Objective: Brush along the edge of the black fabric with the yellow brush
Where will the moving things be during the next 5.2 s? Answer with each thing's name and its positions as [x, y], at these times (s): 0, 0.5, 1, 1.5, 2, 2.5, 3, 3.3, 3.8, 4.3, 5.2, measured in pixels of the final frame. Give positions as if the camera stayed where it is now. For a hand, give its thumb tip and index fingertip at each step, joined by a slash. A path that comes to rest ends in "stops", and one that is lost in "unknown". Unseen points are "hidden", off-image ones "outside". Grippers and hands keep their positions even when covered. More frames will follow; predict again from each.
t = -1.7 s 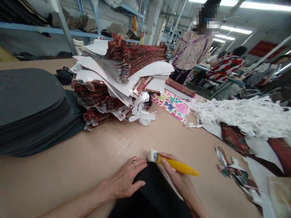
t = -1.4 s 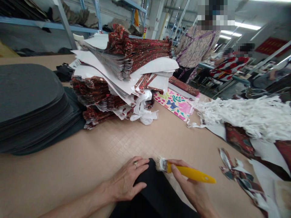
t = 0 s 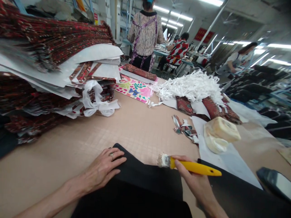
yellow-handled brush: [187, 166] [214, 176] [174, 160] [134, 144] [146, 156] [160, 162] [217, 170] [180, 167] [179, 168] [179, 169] [137, 156]
black fabric piece: [134, 189] [134, 189] [134, 192] [129, 186] [130, 195] [130, 195] [133, 192] [132, 193] [131, 203] [129, 187] [132, 187]
left hand: [117, 169]/[127, 163] [120, 167]/[128, 163] [124, 174]/[134, 167] [108, 175]/[116, 165] [110, 166]/[117, 158] [125, 159]/[130, 157] [126, 155]/[128, 157] [126, 156]/[131, 157] [116, 187]/[117, 197] [112, 174]/[119, 171] [106, 175]/[112, 155]
right hand: [171, 161]/[167, 159] [199, 170]/[197, 169] unknown

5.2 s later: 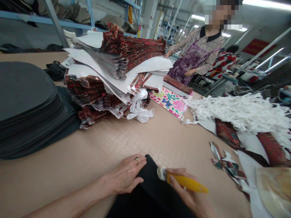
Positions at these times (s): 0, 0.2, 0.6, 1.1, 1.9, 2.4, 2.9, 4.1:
yellow-handled brush: [181, 180] [210, 210] outside outside [222, 195] [169, 144] outside outside
black fabric piece: [148, 197] [148, 197] [148, 197] [153, 210] [158, 208] [153, 202] [156, 207] [151, 200]
left hand: [140, 182]/[149, 164] [140, 181]/[149, 164] [144, 177]/[153, 168] [151, 183]/[163, 185] [146, 183]/[153, 183] [142, 182]/[148, 184] [152, 164]/[154, 162] [146, 191]/[154, 189]
right hand: [171, 177]/[167, 175] [190, 196]/[183, 195] [212, 209]/[205, 200] outside [203, 186]/[198, 189] [157, 141]/[154, 144] [238, 216]/[223, 196] [224, 208]/[210, 190]

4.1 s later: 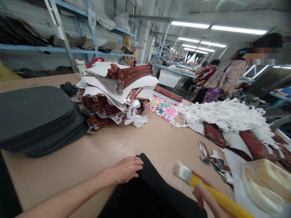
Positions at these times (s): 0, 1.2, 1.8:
yellow-handled brush: [210, 191] [189, 184] [210, 201]
black fabric piece: [148, 195] [147, 203] [147, 203]
left hand: [140, 176]/[146, 175] [136, 174]/[143, 160] [143, 173]/[153, 169]
right hand: [191, 178]/[186, 170] [176, 177]/[174, 176] [201, 196]/[197, 192]

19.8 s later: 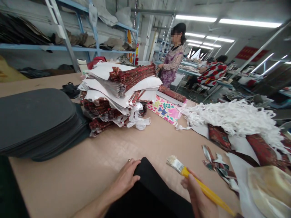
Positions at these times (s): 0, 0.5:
yellow-handled brush: [198, 183] [174, 168]
left hand: [137, 179]/[141, 163] [139, 175]/[146, 167]
right hand: [190, 177]/[186, 173] [165, 161]/[164, 160]

